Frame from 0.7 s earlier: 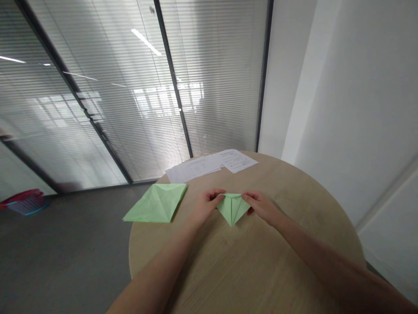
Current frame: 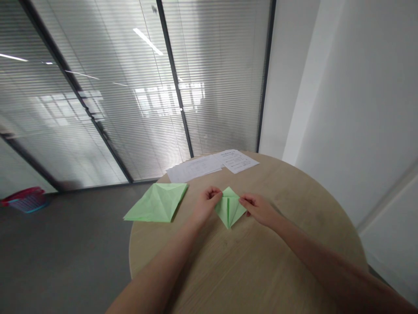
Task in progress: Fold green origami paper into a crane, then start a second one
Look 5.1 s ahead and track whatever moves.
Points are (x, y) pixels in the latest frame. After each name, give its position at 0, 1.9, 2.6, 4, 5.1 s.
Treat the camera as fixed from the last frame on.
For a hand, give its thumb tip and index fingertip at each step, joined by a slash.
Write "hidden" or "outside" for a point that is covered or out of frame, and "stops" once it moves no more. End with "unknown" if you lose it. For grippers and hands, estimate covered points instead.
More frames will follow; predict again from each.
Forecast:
left hand: (223, 193)/(221, 196) (227, 203)/(228, 190) (226, 197)/(229, 192) (225, 194)/(227, 197) (227, 197)/(232, 201)
right hand: (238, 201)/(238, 207) (240, 203)/(238, 184) unknown

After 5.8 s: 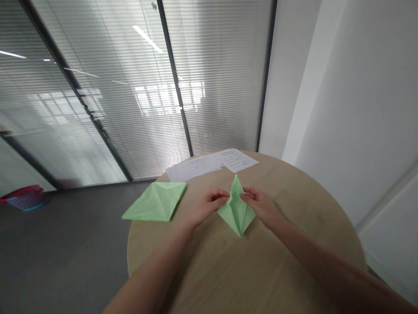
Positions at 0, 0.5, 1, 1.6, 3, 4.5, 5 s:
small green folded origami paper: (237, 208) (236, 210) (234, 210) (229, 214) (234, 210) (234, 210) (253, 241)
left hand: (229, 199)/(230, 198) (227, 197)/(230, 196) (225, 197)/(227, 190) (222, 198)/(222, 183) (227, 197)/(230, 189) (225, 195)/(227, 185) (229, 225)/(236, 221)
right hand: (239, 195)/(236, 192) (237, 197)/(234, 192) (239, 198)/(235, 192) (233, 204)/(229, 197) (236, 199)/(232, 193) (235, 209)/(232, 182) (248, 240)/(229, 215)

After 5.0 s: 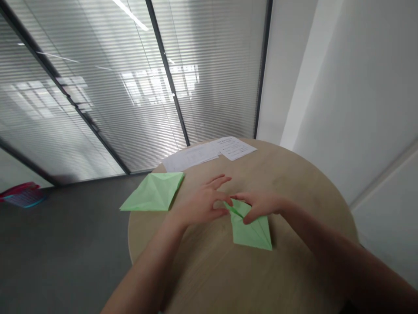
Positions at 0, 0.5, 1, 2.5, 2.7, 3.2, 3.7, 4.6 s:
small green folded origami paper: (250, 225) (254, 236) (257, 239) (238, 219) (237, 216) (236, 195) (236, 196) (239, 189)
left hand: (227, 211)/(234, 207) (232, 227)/(237, 229) (230, 226)/(229, 226) (222, 181)/(219, 191) (214, 174)/(214, 183) (228, 187)/(226, 196) (228, 187)/(225, 195) (240, 203)/(237, 207)
right hand: (246, 224)/(227, 202) (249, 234)/(235, 221) (255, 238)/(235, 226) (237, 219)/(228, 209) (237, 217)/(227, 206) (233, 193)/(232, 190) (231, 191)/(230, 191) (239, 180)/(238, 184)

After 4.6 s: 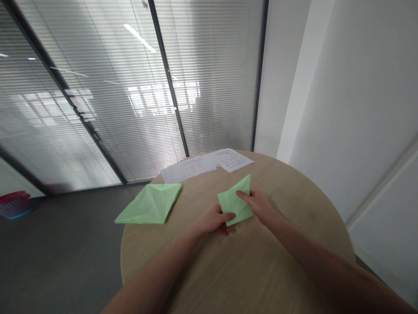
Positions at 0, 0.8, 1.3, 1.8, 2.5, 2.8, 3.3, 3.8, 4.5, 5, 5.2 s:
small green folded origami paper: (236, 201) (226, 186) (226, 187) (225, 186) (224, 185) (224, 185) (219, 183) (220, 193) (226, 216) stops
left hand: (238, 216)/(235, 220) (228, 197)/(227, 203) (229, 198)/(227, 202) (228, 198)/(226, 201) (228, 197)/(226, 202) (228, 197)/(226, 201) (224, 195)/(223, 198) (215, 189)/(217, 191) (222, 210)/(220, 200) (217, 212)/(222, 212) (219, 213)/(223, 213)
right hand: (236, 192)/(236, 197) (231, 197)/(234, 203) (230, 200)/(230, 204) (229, 202)/(229, 205) (228, 205)/(229, 210) (227, 206)/(228, 210) (225, 206)/(224, 210) (227, 212)/(232, 217) (237, 216)/(237, 211) (233, 214)/(227, 214) (233, 214)/(227, 216)

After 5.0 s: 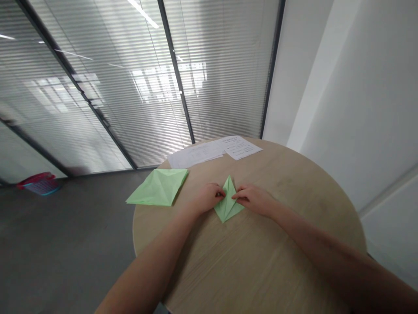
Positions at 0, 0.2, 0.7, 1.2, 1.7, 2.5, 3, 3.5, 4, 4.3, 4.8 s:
small green folded origami paper: (229, 201) (229, 201) (229, 201) (230, 201) (231, 201) (232, 210) (232, 211) (233, 212) (233, 211) (234, 210) (235, 195)
left hand: (221, 198)/(227, 198) (224, 199)/(228, 199) (226, 208)/(228, 200) (225, 207)/(227, 200) (229, 211)/(227, 204) (226, 199)/(233, 196) (227, 201)/(230, 186) (231, 199)/(232, 184) (229, 201)/(228, 193) (229, 200)/(226, 195) (221, 184)/(220, 185)
right hand: (238, 200)/(232, 201) (237, 201)/(231, 202) (236, 202)/(232, 201) (236, 199)/(234, 193) (236, 198)/(234, 192) (239, 198)/(232, 189) (234, 198)/(232, 187) (235, 200)/(232, 186) (236, 199)/(234, 186) (237, 199)/(235, 191) (241, 184)/(241, 187)

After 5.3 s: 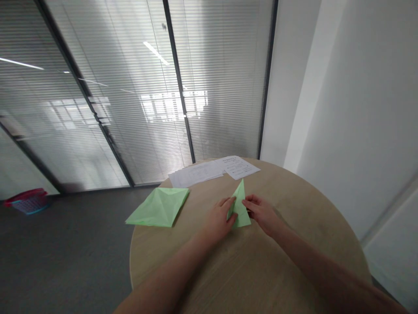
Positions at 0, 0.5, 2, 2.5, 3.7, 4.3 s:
small green folded origami paper: (240, 207) (234, 207) (234, 208) (235, 208) (234, 208) (231, 205)
left hand: (235, 215)/(237, 198) (227, 201)/(238, 202) (231, 206)/(233, 205) (233, 203)/(235, 204) (237, 206)/(237, 206) (234, 203)/(235, 205)
right hand: (242, 201)/(245, 203) (239, 207)/(233, 206) (242, 206)/(246, 206) (243, 201)/(248, 204) (241, 205)/(239, 204) (238, 207)/(242, 208)

